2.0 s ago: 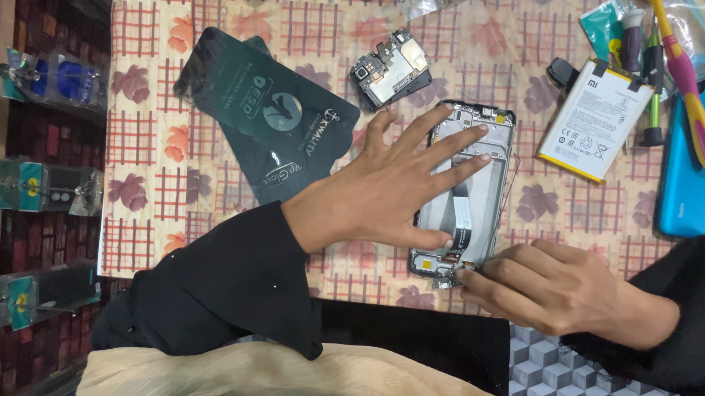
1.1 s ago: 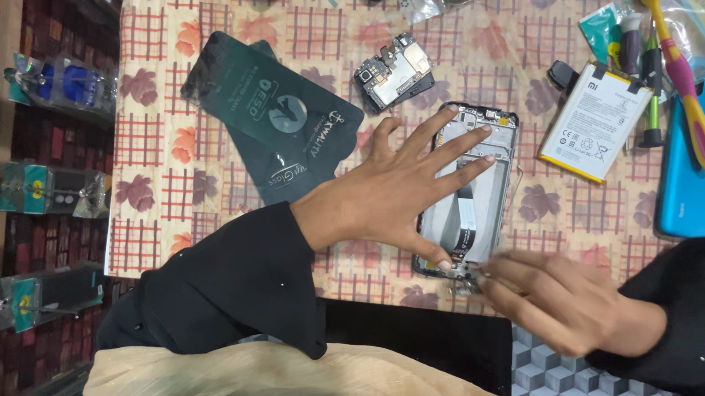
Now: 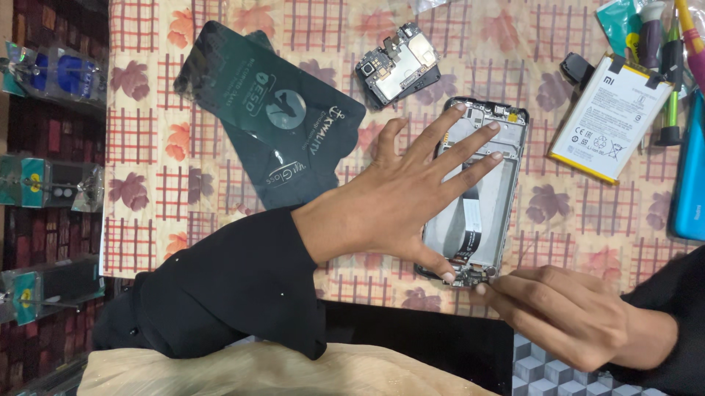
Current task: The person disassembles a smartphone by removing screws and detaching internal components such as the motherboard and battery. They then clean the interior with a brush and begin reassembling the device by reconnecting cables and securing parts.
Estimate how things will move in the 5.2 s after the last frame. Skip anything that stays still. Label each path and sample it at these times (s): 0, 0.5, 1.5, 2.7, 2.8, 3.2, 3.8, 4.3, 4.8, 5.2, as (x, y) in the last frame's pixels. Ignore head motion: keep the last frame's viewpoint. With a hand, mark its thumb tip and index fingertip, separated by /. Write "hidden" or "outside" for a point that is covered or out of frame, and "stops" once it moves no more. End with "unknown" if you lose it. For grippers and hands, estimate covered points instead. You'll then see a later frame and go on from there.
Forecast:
left hand: (442, 282)/(490, 158) (440, 284)/(491, 159) (443, 283)/(493, 159) (459, 282)/(495, 156) (453, 279)/(490, 159) (453, 281)/(491, 160) (452, 278)/(489, 160) (452, 284)/(489, 160) (451, 284)/(488, 162) (455, 279)/(493, 175)
right hand: (492, 299)/(490, 286) (496, 294)/(487, 282) (493, 309)/(484, 297) (479, 294)/(484, 277) (487, 291)/(488, 276) (490, 276)/(486, 269) (500, 289)/(493, 271) (480, 288)/(493, 282) (488, 289)/(496, 279) (576, 182)/(569, 179)

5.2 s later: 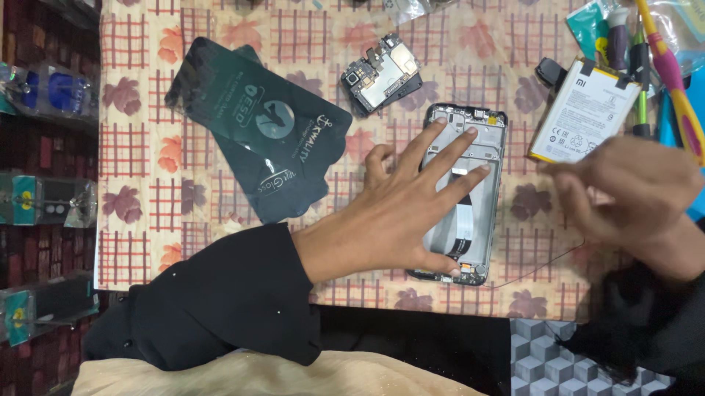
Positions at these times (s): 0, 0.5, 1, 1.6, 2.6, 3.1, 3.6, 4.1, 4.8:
opened smartphone chassis: (457, 195) (463, 209) (460, 204) (462, 205) (448, 236) stops
motherboard with silver shields: (380, 73) (380, 73) (380, 77) (387, 83) (462, 158) (458, 170) (457, 170) (456, 189) (456, 189)
black plastic motherboard cover: (405, 89) (405, 89) (405, 89) (405, 89) (405, 89) (405, 89) (405, 89) (383, 89) (459, 157)
left hand: (447, 277)/(479, 174) (417, 155)/(416, 72) (382, 103)/(381, 41) (381, 107)/(376, 21) (449, 198)/(461, 111) (434, 199)/(458, 141) (433, 201)/(438, 151) (378, 131)/(372, 52) (439, 191)/(457, 125)
right hand: (558, 178)/(552, 175) (569, 148)/(566, 149) (492, 207)/(486, 173) (489, 212)/(495, 135) (460, 257)/(455, 245) (477, 268)/(482, 249) (470, 233)/(473, 222) (499, 202)/(494, 187) (502, 196)/(502, 189)

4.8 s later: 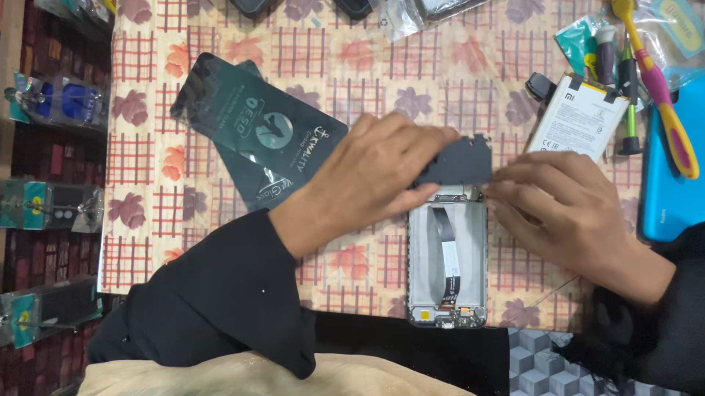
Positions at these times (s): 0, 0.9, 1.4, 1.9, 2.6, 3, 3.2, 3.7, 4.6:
black plastic motherboard cover: (455, 162) (450, 173) (448, 177) (448, 177) (462, 177) (464, 176) (465, 177) (467, 177) (451, 151)
left hand: (437, 195)/(453, 132) (427, 207)/(449, 145) (417, 166)/(431, 127) (371, 123)/(364, 120) (426, 192)/(428, 189) (426, 191)/(428, 192) (426, 190)/(427, 192) (428, 193)/(438, 185) (429, 185)/(442, 122)
right hand: (498, 201)/(497, 193) (477, 266)/(447, 249) (477, 268)/(448, 253) (477, 272)/(449, 256) (479, 268)/(450, 252) (477, 267)/(451, 252) (476, 268)/(450, 253) (476, 269)/(451, 253) (545, 297)/(539, 282)

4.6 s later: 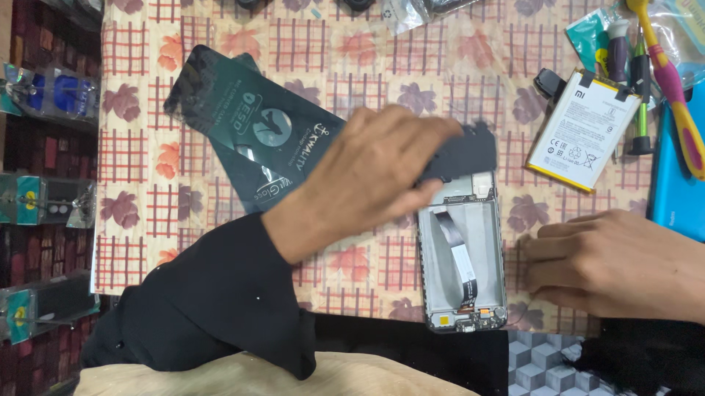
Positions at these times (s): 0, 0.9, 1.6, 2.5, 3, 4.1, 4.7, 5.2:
black plastic motherboard cover: (459, 153) (400, 111) stops
left hand: (435, 187)/(450, 122) (430, 176)/(448, 159) (435, 195)/(447, 172) (430, 191)/(451, 175) (429, 190)/(451, 176) (431, 186)/(450, 174) (445, 223)/(453, 177) (455, 220)/(456, 188)
right hand: (550, 301)/(544, 285) (513, 235)/(510, 213) (519, 238)/(522, 213) (519, 222)/(518, 205) (522, 220)/(515, 200) (516, 224)/(509, 199) (482, 252)/(485, 241) (500, 251)/(471, 238)

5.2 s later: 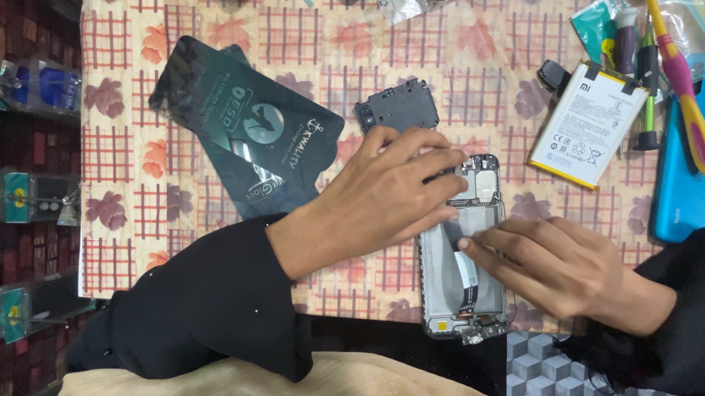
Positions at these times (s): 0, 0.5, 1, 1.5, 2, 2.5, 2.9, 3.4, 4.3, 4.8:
white Mi battery: (588, 125) (588, 125) (574, 122) (525, 211) (481, 250) (460, 269) (457, 254) stops
small charging board with antenna wire: (483, 330) (483, 330) (483, 330) (483, 330) (483, 330) (483, 330) (483, 330) (462, 328) (469, 319) (469, 319)
black flex cable with white label: (466, 268) (474, 312) (471, 329) (473, 296) (472, 288) (466, 282) (460, 263) stops
left hand: (451, 222)/(452, 189) (458, 276)/(468, 253) (455, 293)/(467, 273) (466, 283)/(481, 266) (472, 264)/(480, 248) (465, 256)/(470, 240) (443, 310)/(491, 222) (436, 288)/(483, 210) (448, 270)/(479, 206) (436, 213)/(452, 192)
right hand: (497, 253)/(467, 240) (510, 272)/(491, 257) (563, 171)/(605, 53) (537, 230)/(572, 179) (481, 253)/(499, 190) (480, 271)/(470, 220) (535, 279)/(544, 255) (476, 348)/(475, 331) (522, 244)/(524, 241) (508, 201)/(500, 182)

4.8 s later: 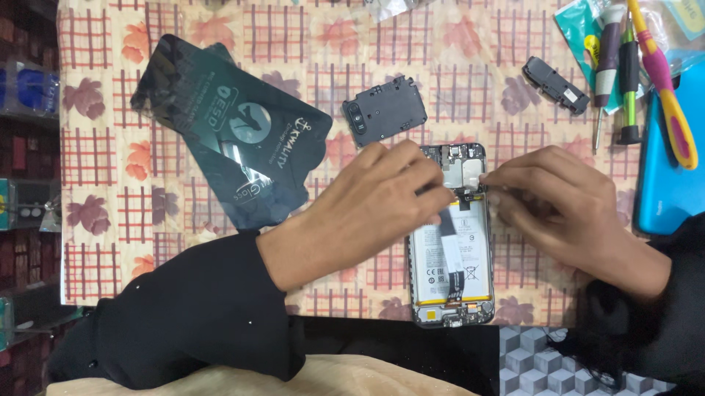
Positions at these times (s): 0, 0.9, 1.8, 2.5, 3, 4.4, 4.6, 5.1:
left hand: (427, 212)/(442, 190) (421, 202)/(430, 197) (431, 203)/(435, 193) (426, 194)/(443, 187) (428, 196)/(438, 189) (407, 201)/(430, 197) (412, 203)/(423, 198) (411, 190)/(425, 189)
right hand: (498, 198)/(490, 179) (486, 207)/(474, 194) (486, 206)/(470, 191) (497, 191)/(491, 178) (464, 246)/(453, 221) (459, 238)/(451, 218) (459, 239)/(451, 219) (463, 231)/(455, 215)

